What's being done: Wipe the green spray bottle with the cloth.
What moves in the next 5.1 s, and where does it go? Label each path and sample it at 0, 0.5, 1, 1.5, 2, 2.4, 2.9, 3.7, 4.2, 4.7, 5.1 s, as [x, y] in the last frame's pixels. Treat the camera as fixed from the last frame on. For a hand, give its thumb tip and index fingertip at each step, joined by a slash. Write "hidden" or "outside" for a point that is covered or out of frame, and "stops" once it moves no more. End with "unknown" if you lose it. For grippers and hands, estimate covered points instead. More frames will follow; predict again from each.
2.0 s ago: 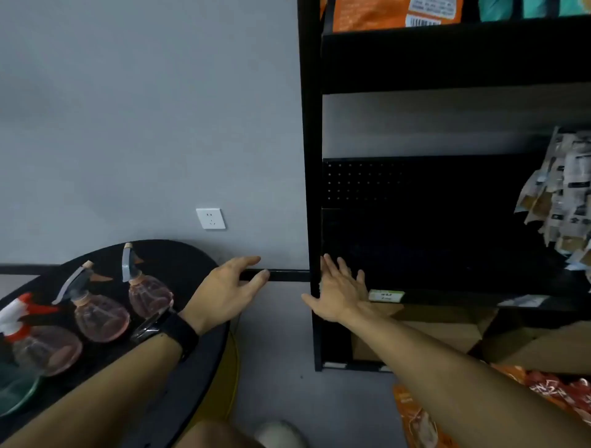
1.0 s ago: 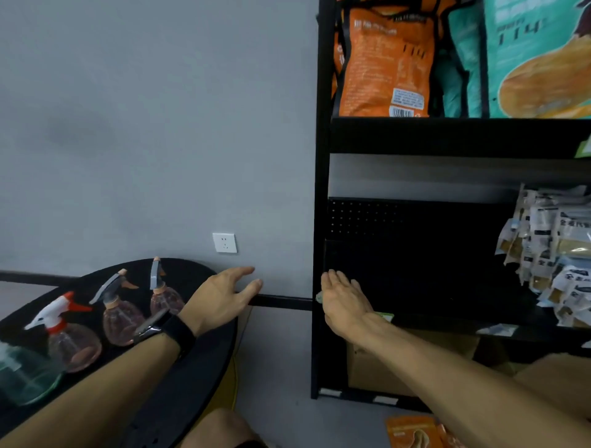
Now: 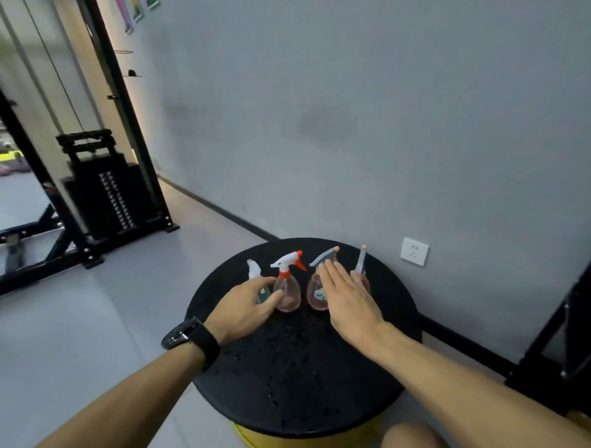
green spray bottle with white trigger: [260, 287] [260, 287] [260, 287] [260, 305] [265, 312] [259, 316] [260, 326] [262, 323] [275, 336] [267, 325] [277, 334]
green knitted cloth: [320, 294] [300, 299] [291, 304] [290, 307] [276, 299] [259, 320] [260, 335] [265, 329] [278, 332] [275, 331] [284, 321]
left hand: [282, 291]/[279, 278] [252, 291]/[252, 278] [258, 282]/[253, 273] [260, 283]/[260, 279] [263, 275]/[259, 288] [265, 295]/[284, 305] [269, 299]/[278, 310] [269, 295]/[286, 306] [278, 303]/[292, 317] [273, 291]/[287, 304] [284, 287]/[295, 302]
right hand: [337, 296]/[322, 254] [316, 302]/[303, 265] [305, 309]/[296, 276] [306, 312]/[296, 281] [279, 300]/[281, 272] [255, 330]/[268, 307] [256, 347]/[261, 315] [260, 340]/[266, 304] [265, 339]/[275, 299] [262, 345]/[274, 299] [268, 346]/[281, 288]

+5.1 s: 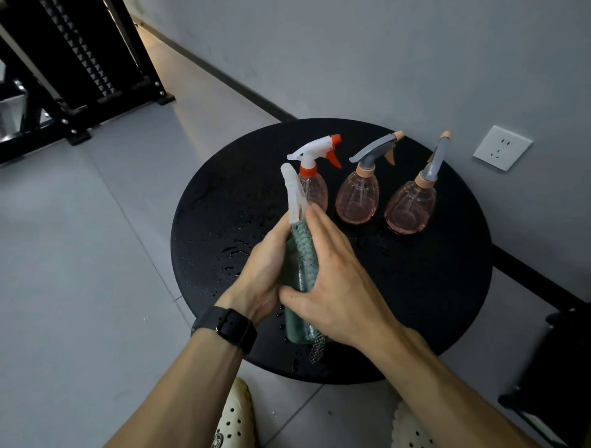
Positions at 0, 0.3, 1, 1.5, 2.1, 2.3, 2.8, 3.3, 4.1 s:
green spray bottle with white trigger: [294, 259] [305, 249] [304, 260] [284, 241] [306, 252] [294, 238] [317, 258] [305, 243] [302, 236]
green knitted cloth: [307, 254] [316, 248] [317, 240] [300, 249] [322, 232] [312, 244] [331, 223] [323, 226] [326, 223]
left hand: [311, 199]/[325, 220] [315, 213]/[343, 244] [315, 215]/[346, 228] [274, 197]/[325, 225] [310, 208]/[336, 225] [295, 200]/[324, 219] [329, 217]/[350, 233] [303, 208]/[329, 226] [297, 205]/[325, 217]
right hand: [279, 290]/[304, 199] [294, 272]/[318, 189] [307, 236]/[313, 192] [291, 251]/[299, 206] [313, 231]/[321, 194] [302, 242]/[313, 203] [322, 219]/[333, 184] [314, 223]/[325, 187] [317, 221]/[328, 184]

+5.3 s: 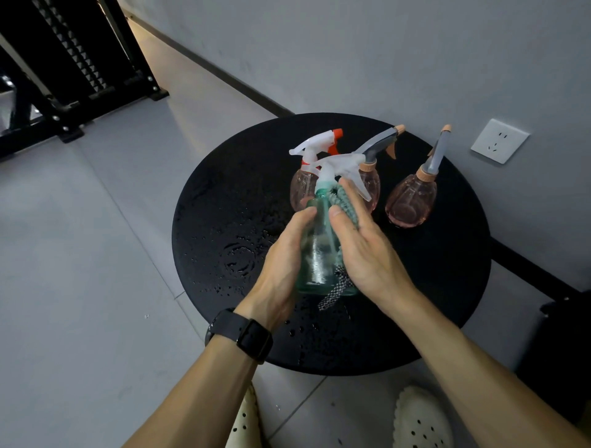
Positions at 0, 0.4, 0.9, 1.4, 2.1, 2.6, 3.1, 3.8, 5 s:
green spray bottle with white trigger: [319, 236] [303, 223] [315, 231] [300, 225] [279, 230] [271, 216] [271, 210] [292, 217] [315, 248]
green knitted cloth: [344, 211] [328, 221] [335, 213] [323, 220] [303, 223] [279, 234] [274, 241] [372, 192] [319, 211]
left hand: [320, 209]/[339, 224] [310, 197]/[318, 207] [316, 203]/[339, 207] [302, 197]/[321, 206] [270, 198]/[314, 201] [273, 196]/[319, 198] [265, 192]/[313, 201] [316, 219]/[286, 199] [343, 257]/[316, 215]
right hand: [334, 203]/[340, 170] [318, 220]/[330, 183] [324, 211]/[329, 175] [314, 217]/[318, 181] [298, 220]/[314, 173] [283, 240]/[287, 193] [281, 246]/[283, 203] [377, 179]/[378, 153] [332, 218]/[330, 176]

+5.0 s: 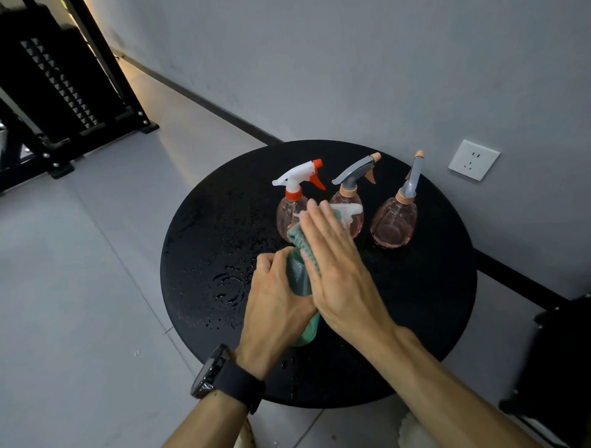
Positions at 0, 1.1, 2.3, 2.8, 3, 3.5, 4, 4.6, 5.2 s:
green spray bottle with white trigger: [300, 277] [278, 263] [302, 274] [304, 290] [310, 304] [300, 294] [305, 302] [303, 283] [304, 276]
green knitted cloth: [301, 242] [317, 233] [329, 226] [323, 222] [323, 221] [311, 241] [294, 248] [331, 222] [321, 226]
left hand: [328, 285]/[300, 244] [286, 274]/[273, 238] [301, 250]/[315, 255] [313, 261]/[327, 271] [322, 275]/[333, 286] [314, 267]/[327, 273] [319, 287]/[321, 288] [312, 264]/[319, 249] [329, 275]/[319, 243]
right hand: [313, 248]/[309, 208] [320, 234]/[322, 203] [321, 227]/[319, 190] [328, 222]/[328, 176] [328, 225]/[323, 181] [314, 244]/[309, 203] [302, 251]/[289, 223] [327, 219]/[322, 186] [329, 237]/[324, 192]

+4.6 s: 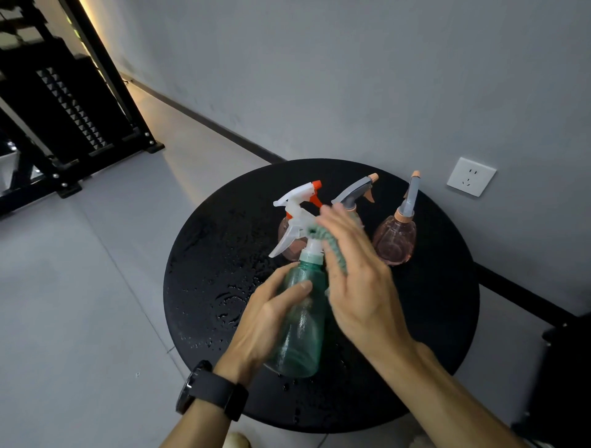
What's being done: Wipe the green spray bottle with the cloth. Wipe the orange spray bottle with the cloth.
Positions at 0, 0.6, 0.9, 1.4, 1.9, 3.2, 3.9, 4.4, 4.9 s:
green spray bottle with white trigger: [303, 305] [308, 296] [299, 290] [278, 289] [219, 276] [202, 284] [203, 287] stops
green knitted cloth: [330, 245] [320, 248] [334, 242] [298, 272] [300, 274] [302, 275] [300, 275] [312, 268] [325, 258]
left hand: [312, 286]/[318, 270] [328, 297]/[319, 264] [305, 272]/[303, 254] [278, 252]/[287, 252] [216, 246]/[205, 241] [213, 269]/[189, 256] [227, 279]/[194, 262] [253, 310]/[207, 316] [299, 255]/[266, 244]
right hand: [326, 243]/[320, 210] [328, 259]/[322, 216] [335, 247]/[334, 210] [297, 281]/[291, 240] [309, 286]/[302, 245] [306, 287]/[300, 249] [307, 286]/[300, 248] [317, 280]/[311, 241] [330, 269]/[325, 231]

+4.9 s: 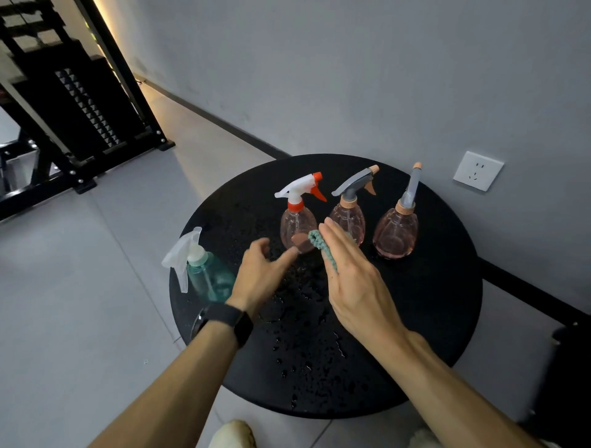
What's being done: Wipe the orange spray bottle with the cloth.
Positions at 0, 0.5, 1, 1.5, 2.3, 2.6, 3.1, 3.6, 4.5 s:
pink spray bottle with orange and white trigger: [297, 222] [301, 223] [301, 228] [293, 269] [284, 244] [280, 253] [277, 256] [269, 250] [273, 253]
green knitted cloth: [321, 246] [328, 243] [333, 239] [309, 244] [299, 252] [287, 255] [283, 259] [277, 264] [278, 265]
left hand: [298, 244]/[267, 235] [307, 206]/[293, 201] [308, 203]/[299, 212] [305, 214]/[297, 235] [276, 230]/[318, 236] [275, 229]/[321, 239] [277, 221]/[321, 237] [265, 218]/[301, 232] [268, 226]/[312, 235]
right hand: [326, 256]/[322, 219] [332, 253]/[330, 217] [337, 248]/[335, 215] [303, 250]/[306, 206] [269, 270]/[295, 205] [281, 258]/[280, 213] [283, 261]/[279, 218] [276, 269]/[272, 224] [277, 271]/[277, 226]

